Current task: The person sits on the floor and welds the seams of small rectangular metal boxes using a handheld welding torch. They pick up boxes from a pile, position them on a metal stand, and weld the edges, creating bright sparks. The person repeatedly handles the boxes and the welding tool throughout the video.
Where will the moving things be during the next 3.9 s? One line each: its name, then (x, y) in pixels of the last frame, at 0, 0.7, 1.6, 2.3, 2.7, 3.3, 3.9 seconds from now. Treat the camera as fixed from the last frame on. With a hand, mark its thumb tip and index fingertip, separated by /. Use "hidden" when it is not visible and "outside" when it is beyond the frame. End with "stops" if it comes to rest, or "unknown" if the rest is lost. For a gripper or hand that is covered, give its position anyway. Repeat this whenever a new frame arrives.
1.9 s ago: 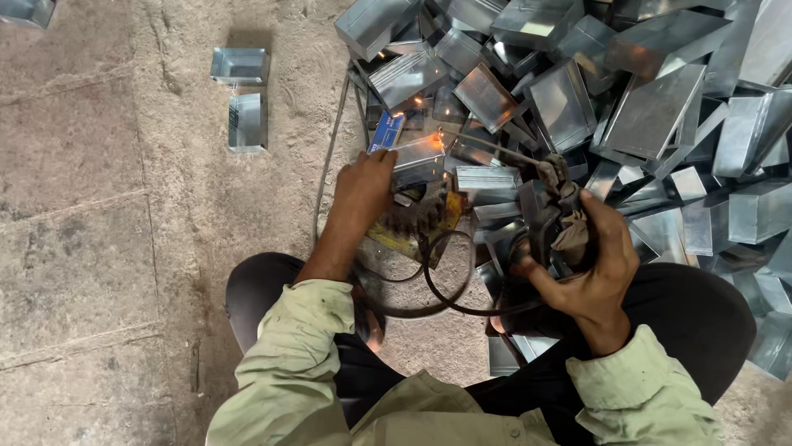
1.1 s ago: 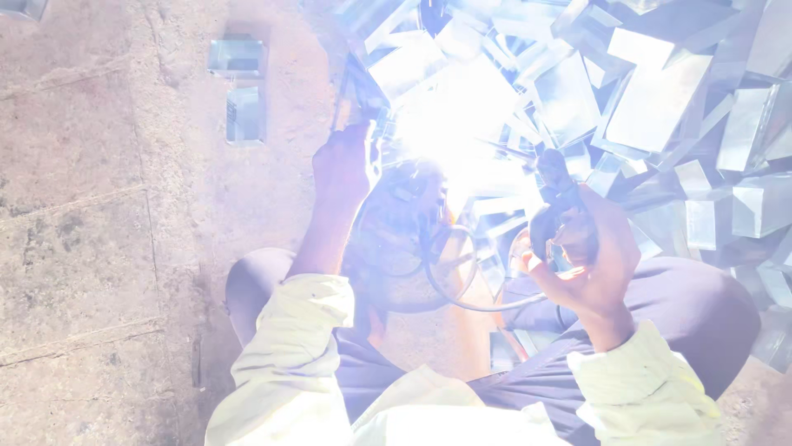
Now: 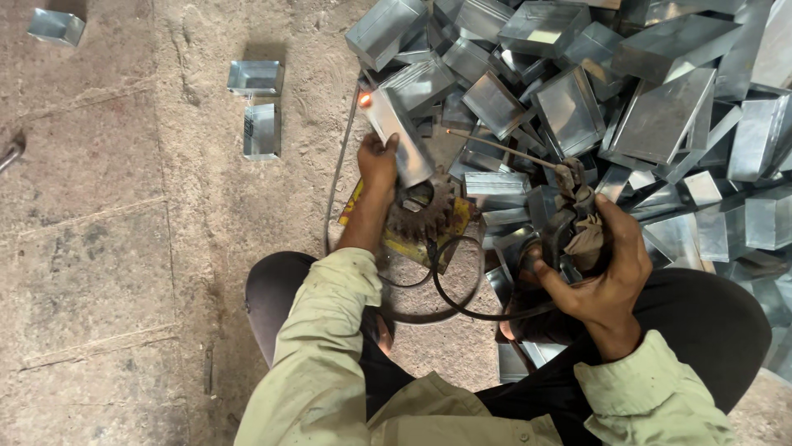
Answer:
welding electrode holder: (577, 221) (553, 233) (556, 231) (552, 228) (553, 229) (587, 222) (572, 228)
metal box with black printed marking: (396, 134) (397, 144) (398, 145) (398, 143) (397, 144) (401, 162) (408, 185)
left hand: (400, 136)/(387, 131) (391, 148)/(392, 152) (393, 148)/(395, 151) (394, 145)/(396, 149) (394, 147)/(397, 149) (417, 163)/(408, 164) (388, 169)/(396, 156)
right hand: (541, 255)/(600, 199) (527, 268)/(573, 206) (528, 266)/(578, 206) (525, 261)/(571, 204) (525, 262)/(571, 205) (544, 253)/(611, 196) (538, 264)/(595, 204)

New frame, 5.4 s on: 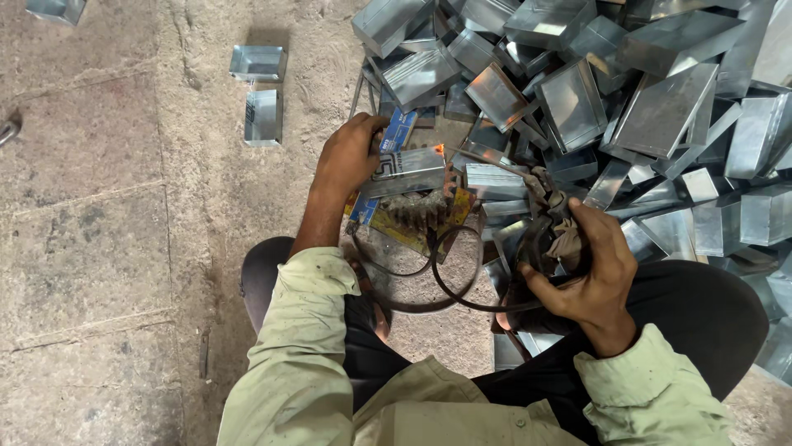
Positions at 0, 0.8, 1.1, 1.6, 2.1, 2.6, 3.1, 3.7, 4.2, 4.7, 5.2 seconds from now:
welding electrode holder: (553, 228) (550, 226) (569, 221) (579, 219) (558, 227) (557, 226) (559, 226) (555, 227) (574, 223) (611, 212) (642, 196)
metal box with black printed marking: (405, 171) (401, 176) (400, 174) (418, 150) (396, 148) (398, 141) (398, 144) (398, 144) (399, 145) (391, 161) (87, 377)
left hand: (374, 147)/(388, 121) (375, 136)/(383, 124) (353, 113)/(353, 93) (408, 167)/(400, 138) (395, 150)/(388, 152) (394, 147)/(399, 150) (393, 145)/(395, 150) (393, 148)/(400, 151) (392, 147)/(396, 148) (383, 151)/(381, 151) (274, 178)/(247, 169)
right hand: (528, 263)/(573, 201) (522, 261)/(566, 203) (538, 259)/(595, 202) (542, 251)/(603, 196) (531, 262)/(578, 203) (528, 261)/(572, 202) (531, 260)/(579, 202) (532, 266)/(574, 209) (536, 260)/(601, 201) (564, 248)/(641, 195) (588, 238)/(679, 181)

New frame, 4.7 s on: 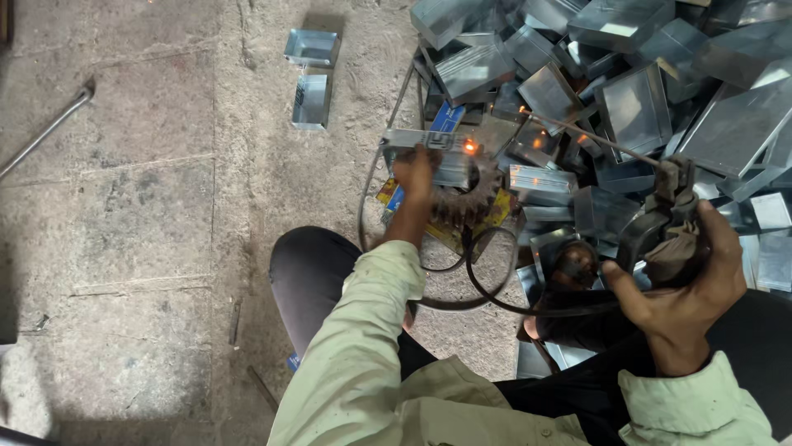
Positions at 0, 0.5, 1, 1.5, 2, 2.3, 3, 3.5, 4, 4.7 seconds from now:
welding electrode holder: (665, 225) (701, 212) (782, 213) outside (698, 225) (605, 229) (597, 233) (590, 222) (591, 221) (634, 216)
metal box with black printed marking: (429, 151) (132, 323) stops
small galvanized metal box: (603, 212) (603, 212) (603, 212) (600, 198) (453, 168) (450, 155) (450, 157) (450, 158) (450, 159) (461, 151)
left hand: (422, 141)/(420, 140) (314, 158)/(289, 147) (568, 280)/(582, 229) (578, 232)/(577, 231) (409, 158)/(412, 154) (406, 149)/(412, 136) (422, 116)/(428, 99) (422, 115)/(425, 102) (421, 117)/(424, 103) (441, 132)/(419, 90)
right hand: (606, 258)/(701, 210) (634, 250)/(747, 200) (682, 242)/outside (711, 252)/outside (626, 256)/(742, 215) (566, 261)/(637, 209) (560, 251)/(618, 196) (555, 255)/(615, 198) (556, 253)/(614, 197) (584, 246)/(671, 198)

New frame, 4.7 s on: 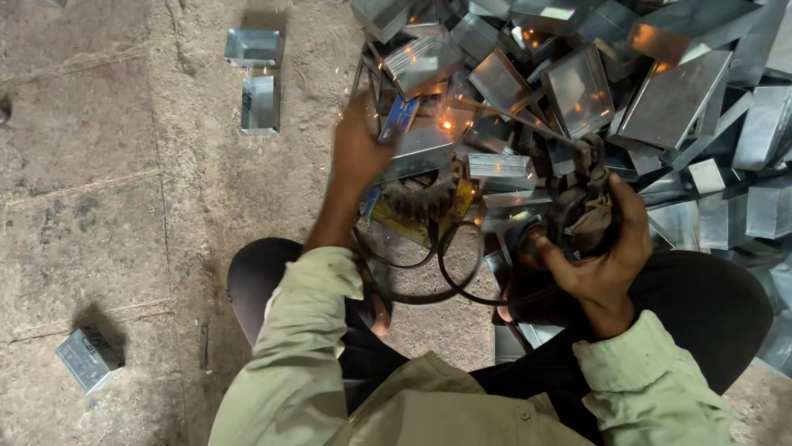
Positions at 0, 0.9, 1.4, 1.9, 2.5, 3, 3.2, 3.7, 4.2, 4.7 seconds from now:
welding electrode holder: (585, 201) (553, 223) (550, 222) (548, 220) (590, 207) (589, 207) (583, 208) (561, 208) (556, 212) (552, 207)
small galvanized metal box: (418, 146) (393, 134) (393, 133) (393, 134) (392, 140) (393, 138) (419, 142) (427, 145) (417, 157) (414, 152)
left hand: (397, 129)/(369, 88) (392, 135)/(391, 138) (388, 139)/(394, 140) (382, 136)/(384, 138) (387, 135)/(392, 137) (395, 159)/(404, 137) (403, 145)/(408, 125) (405, 145)/(406, 117) (372, 143)/(379, 114) (371, 147)/(380, 119)
right hand: (542, 234)/(618, 180) (526, 257)/(575, 197) (522, 258)/(567, 195) (523, 258)/(567, 198) (549, 244)/(621, 186) (547, 245)/(618, 186) (547, 247)/(610, 187) (528, 241)/(583, 183) (523, 243)/(579, 184) (520, 241)/(575, 183)

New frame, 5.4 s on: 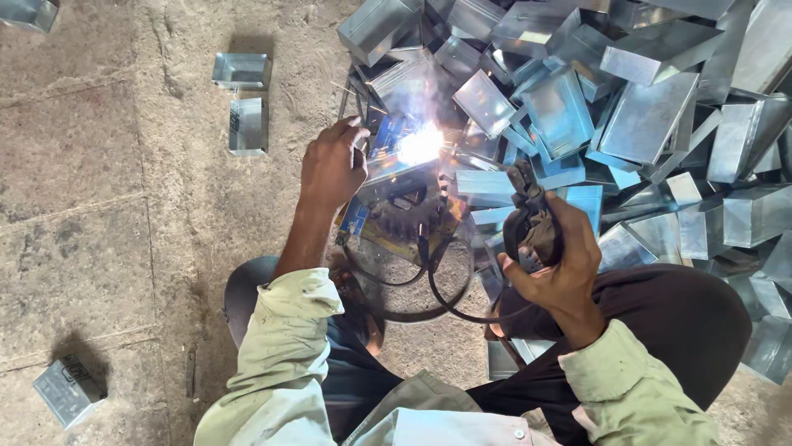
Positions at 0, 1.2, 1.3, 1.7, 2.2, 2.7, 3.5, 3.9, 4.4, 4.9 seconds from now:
welding electrode holder: (532, 218) (539, 240) (539, 239) (535, 238) (537, 233) (538, 233) (538, 234) (575, 222) (581, 217) (605, 200)
small galvanized metal box: (402, 166) (387, 154) (386, 152) (387, 149) (388, 147) (390, 149) (392, 153) (393, 151) (375, 168) (128, 358)
left hand: (358, 151)/(364, 131) (381, 152)/(376, 155) (380, 153)/(378, 156) (380, 150)/(380, 155) (383, 149)/(383, 159) (384, 150)/(383, 157) (385, 147)/(386, 163) (385, 146)/(378, 147) (367, 159)/(360, 161) (210, 212)/(175, 221)
right hand: (506, 253)/(546, 203) (511, 271)/(560, 211) (514, 273)/(559, 211) (513, 273)/(553, 210) (515, 270)/(554, 207) (514, 267)/(555, 207) (515, 268)/(555, 210) (537, 254)/(601, 200) (542, 251)/(607, 198) (561, 238)/(638, 186)

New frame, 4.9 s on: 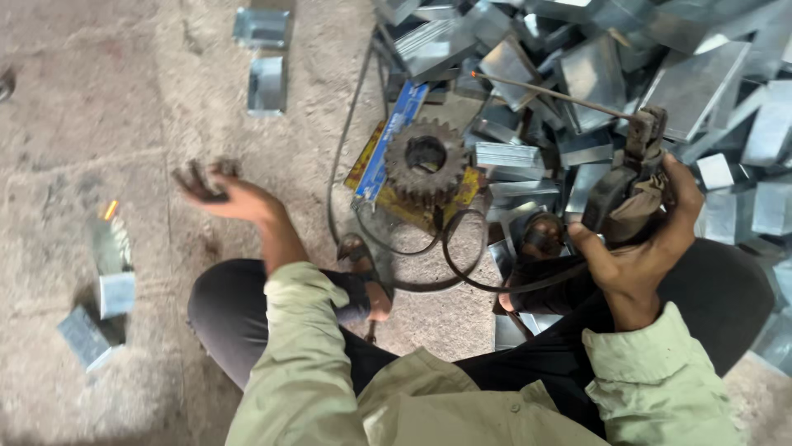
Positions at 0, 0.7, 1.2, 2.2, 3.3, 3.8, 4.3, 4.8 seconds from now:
welding electrode holder: (631, 180) (726, 179) (724, 187) (636, 217) (605, 211) (596, 205) (601, 204) (595, 207)
small galvanized metal box: (507, 159) (507, 159) (518, 150) (443, 137) (431, 164) stops
left hand: (210, 171)/(174, 178) (522, 202)/(526, 167) (513, 167)/(517, 163) (427, 144)/(433, 106) unknown
right hand: (576, 218)/(670, 165) (652, 216)/(771, 175) (649, 221)/(772, 182) (581, 243)/(681, 186) (563, 243)/(631, 183) (561, 238)/(625, 172) (567, 233)/(632, 166) (560, 240)/(625, 174)

